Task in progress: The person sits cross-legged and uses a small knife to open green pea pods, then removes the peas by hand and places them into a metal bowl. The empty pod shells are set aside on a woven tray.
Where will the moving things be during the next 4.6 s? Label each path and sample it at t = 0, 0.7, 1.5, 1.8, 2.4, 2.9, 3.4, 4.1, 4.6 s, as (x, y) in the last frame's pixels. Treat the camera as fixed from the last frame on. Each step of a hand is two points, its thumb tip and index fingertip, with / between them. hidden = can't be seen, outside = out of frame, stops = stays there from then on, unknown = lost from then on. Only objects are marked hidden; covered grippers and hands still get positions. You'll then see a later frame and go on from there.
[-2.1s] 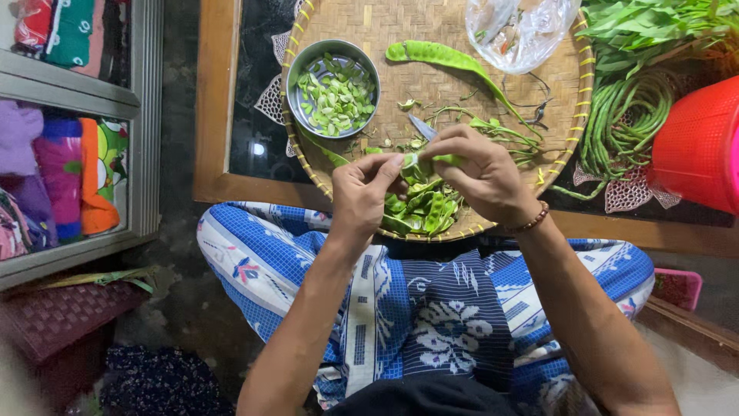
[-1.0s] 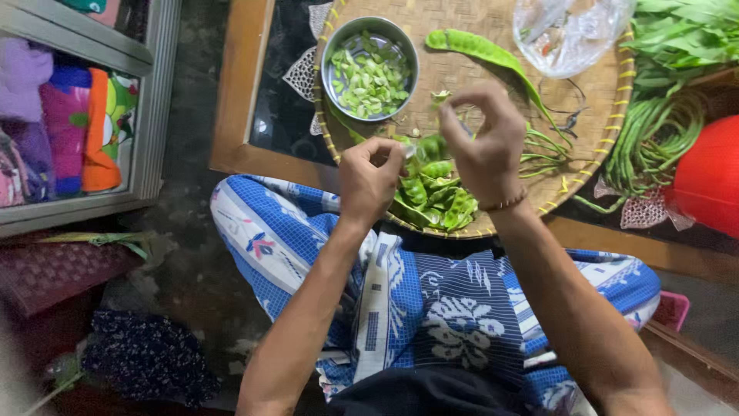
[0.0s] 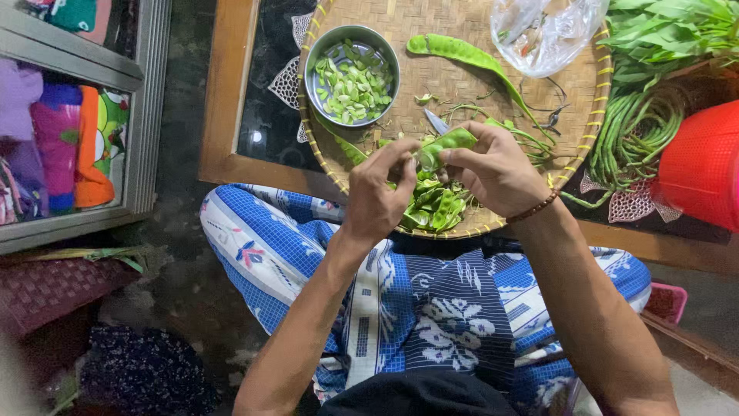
partly opened green bean pod: (445, 146) (450, 127) (425, 134) (438, 135) (440, 143) (429, 147) (426, 159) (395, 160) (401, 201)
left hand: (414, 157)/(420, 141) (423, 157)/(424, 142) (394, 122)/(390, 121) (418, 158)/(414, 140) (421, 154)/(420, 150) (414, 152)/(419, 148) (414, 164)/(419, 143) (382, 158)/(376, 138) (393, 157)/(387, 152)
right hand: (447, 151)/(445, 139) (455, 137)/(455, 123) (432, 144)/(424, 132) (450, 137)/(438, 133) (451, 145)/(435, 140) (433, 143)/(430, 126) (423, 153)/(425, 145) (384, 141)/(388, 136) (420, 178)/(407, 180)

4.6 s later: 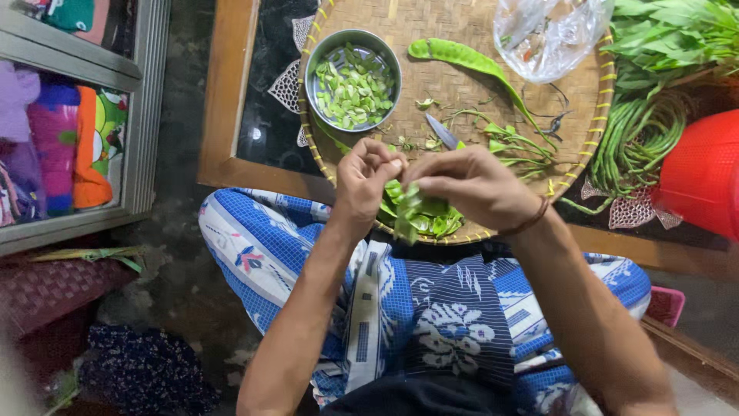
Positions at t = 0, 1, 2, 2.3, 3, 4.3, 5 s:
partly opened green bean pod: (405, 208) (439, 167) (421, 162) (410, 165) (438, 138) (421, 169) (407, 167)
left hand: (397, 161)/(390, 156) (434, 161)/(427, 161) (392, 153)/(392, 161) (384, 158)/(378, 163) (429, 174)/(419, 158) (392, 155)/(397, 164) (385, 161)/(383, 156)
right hand: (425, 186)/(412, 187) (447, 149)/(439, 148) (432, 119)/(434, 111) (390, 100)/(393, 89) (443, 163)/(435, 173) (423, 180)/(425, 170) (391, 115)/(401, 109)

